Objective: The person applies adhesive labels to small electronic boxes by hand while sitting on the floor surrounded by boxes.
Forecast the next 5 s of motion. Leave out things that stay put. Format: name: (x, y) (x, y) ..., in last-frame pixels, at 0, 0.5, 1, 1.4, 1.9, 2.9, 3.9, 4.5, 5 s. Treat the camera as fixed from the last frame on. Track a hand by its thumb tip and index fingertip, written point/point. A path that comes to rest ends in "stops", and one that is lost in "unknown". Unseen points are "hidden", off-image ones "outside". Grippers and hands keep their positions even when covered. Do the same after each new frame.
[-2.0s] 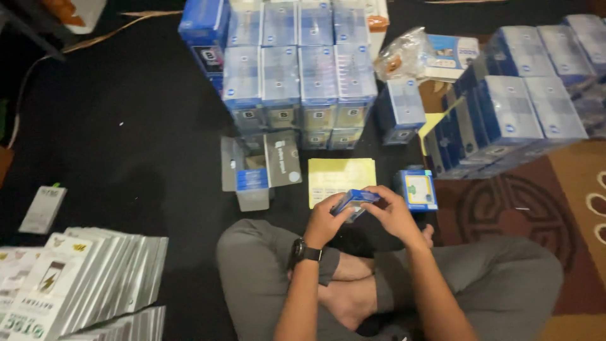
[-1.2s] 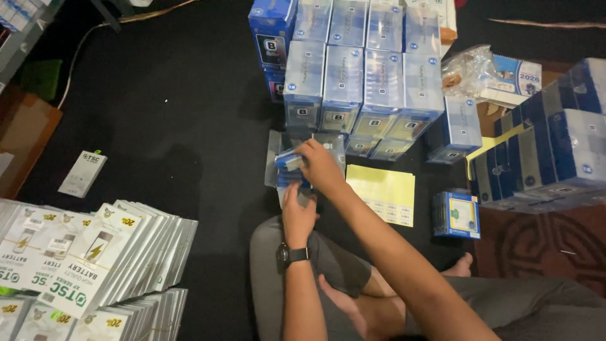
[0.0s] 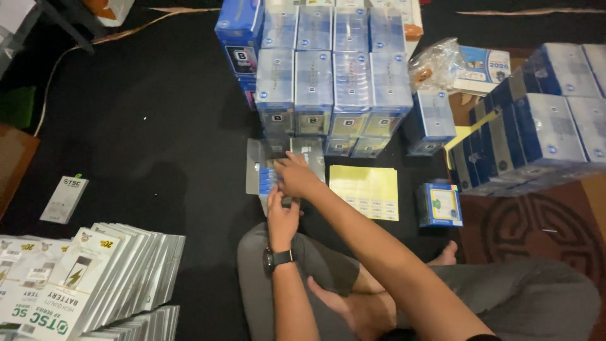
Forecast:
small blue box: (443, 205) (443, 205) (444, 201) (445, 201) (388, 224) (380, 237) (383, 242) stops
left hand: (296, 200)/(289, 193) (321, 202)/(321, 195) (378, 223)/(380, 221) (377, 222)/(380, 222) (378, 228)/(381, 220) (370, 231)/(365, 226) (377, 237)/(369, 231) stops
right hand: (278, 184)/(274, 163) (396, 204)/(394, 193) (426, 219)/(456, 198) (431, 218)/(464, 197) (375, 246)/(406, 217) (372, 197)/(373, 190) (399, 204)/(399, 199) stops

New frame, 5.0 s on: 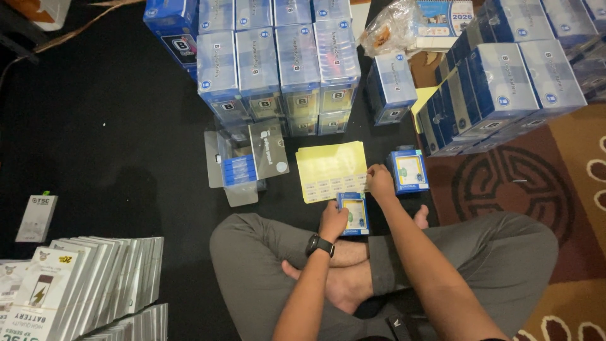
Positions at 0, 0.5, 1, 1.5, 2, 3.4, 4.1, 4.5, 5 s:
small blue box: (353, 214) (352, 216) (353, 219) (353, 219) (354, 220) (355, 202) (372, 169) (379, 174) (374, 174)
left hand: (348, 209)/(342, 206) (350, 210)/(338, 200) (345, 213)/(332, 199) (350, 211)/(335, 197) (350, 209)/(334, 197) (344, 203)/(336, 180) (351, 174)/(348, 143) (360, 181)/(355, 149) (355, 186)/(350, 155)
right hand: (368, 175)/(369, 173) (368, 175)/(369, 172) (368, 174)/(368, 172) (368, 175)/(368, 172) (367, 176)/(369, 175) (378, 179)/(381, 174) (375, 176)/(392, 175) (380, 177)/(402, 181) (371, 182)/(395, 187)

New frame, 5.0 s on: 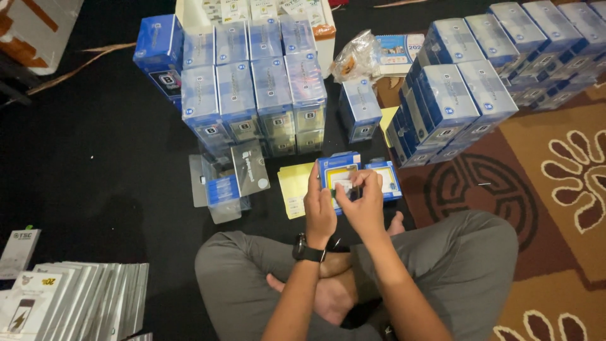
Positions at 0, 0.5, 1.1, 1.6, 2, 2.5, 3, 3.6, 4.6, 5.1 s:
small blue box: (340, 179) (341, 204) (312, 214) (240, 166) (212, 172) (223, 178) (218, 177) hidden hidden hidden
small blue box: (383, 181) (383, 181) (383, 181) (383, 181) (383, 181) (383, 181) (383, 181) (383, 178) (302, 206) (301, 200)
left hand: (324, 190)/(318, 163) (338, 204)/(320, 185) (309, 211)/(299, 193) (224, 204)/(215, 193) (236, 198)/(229, 193) (234, 199)/(230, 194) (235, 199)/(230, 194) (267, 199)/(269, 192) (298, 206)/(290, 199) (295, 199)/(285, 192)
right hand: (338, 187)/(359, 188) (341, 197)/(347, 179) (324, 208)/(326, 191) (248, 173)/(243, 160) (224, 167)/(214, 161) (234, 180)/(235, 176) (223, 188)/(224, 170) (374, 186)/(383, 171) (333, 199)/(337, 191) (335, 189)/(336, 186)

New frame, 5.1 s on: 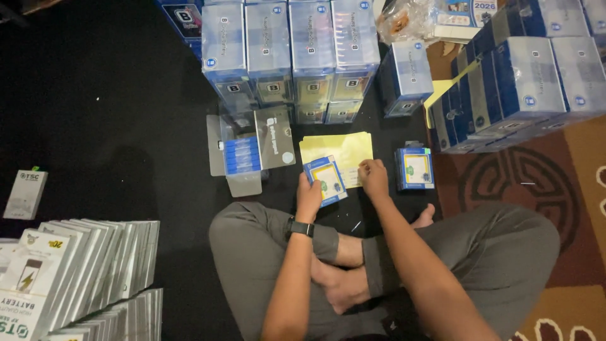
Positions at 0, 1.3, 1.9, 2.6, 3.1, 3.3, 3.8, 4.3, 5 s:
small blue box: (326, 181) (329, 181) (331, 180) (330, 180) (316, 181) (261, 147) (219, 135) (232, 145) hidden
left hand: (320, 181)/(309, 170) (321, 183)/(318, 165) (321, 183)/(322, 165) (326, 180)/(322, 163) (319, 181)/(309, 163) (258, 157)/(241, 148) (254, 154)/(247, 152) (250, 162)/(240, 151) (252, 155)/(240, 143)
right hand: (360, 169)/(361, 165) (352, 183)/(359, 178) (329, 182)/(344, 176) (342, 166)/(355, 153) (328, 173)/(323, 155) (284, 144)/(278, 129) (231, 132)/(227, 123) (244, 146)/(243, 141) (365, 155)/(367, 140)

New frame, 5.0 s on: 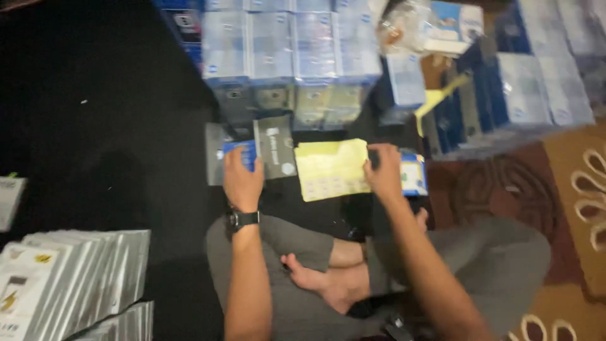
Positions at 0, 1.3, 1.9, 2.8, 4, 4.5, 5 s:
small blue box: (411, 175) (308, 186) (308, 185) (343, 187) (348, 190) (337, 193) (302, 134)
left hand: (256, 160)/(243, 148) (306, 185)/(295, 180) (303, 189)/(294, 184) (335, 192)/(336, 177) (349, 190)/(343, 183) (340, 197)/(334, 186) (264, 188)/(249, 174)
right hand: (367, 161)/(369, 147) (344, 179)/(344, 174) (342, 180)/(343, 178) (351, 192)/(366, 188) (352, 190)/(365, 172) (349, 197)/(350, 172) (297, 144)/(292, 130)

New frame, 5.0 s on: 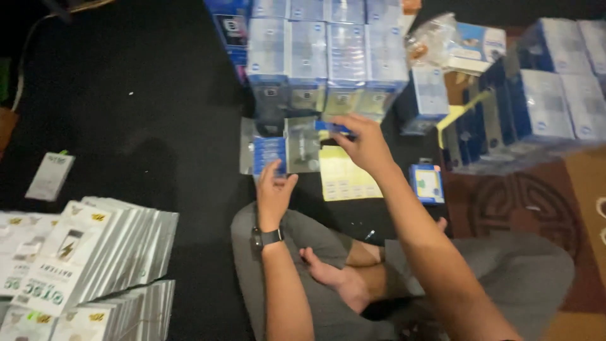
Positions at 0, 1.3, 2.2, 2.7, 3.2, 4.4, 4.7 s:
small blue box: (333, 129) (267, 134) hidden hidden hidden hidden hidden
small blue box: (427, 184) (427, 184) (427, 184) (425, 179) (354, 195) (330, 185) (328, 186)
left hand: (294, 175)/(281, 162) (287, 173)/(275, 166) (294, 173)/(289, 163) (361, 195)/(361, 194) (343, 193)/(342, 184) (320, 185)/(313, 179) (316, 184)/(311, 178)
right hand: (330, 135)/(328, 122) (279, 136)/(270, 128) (388, 168)/(396, 148) (408, 193)/(441, 174) (351, 212)/(368, 185) (343, 176)/(345, 176) (347, 178)/(347, 179)

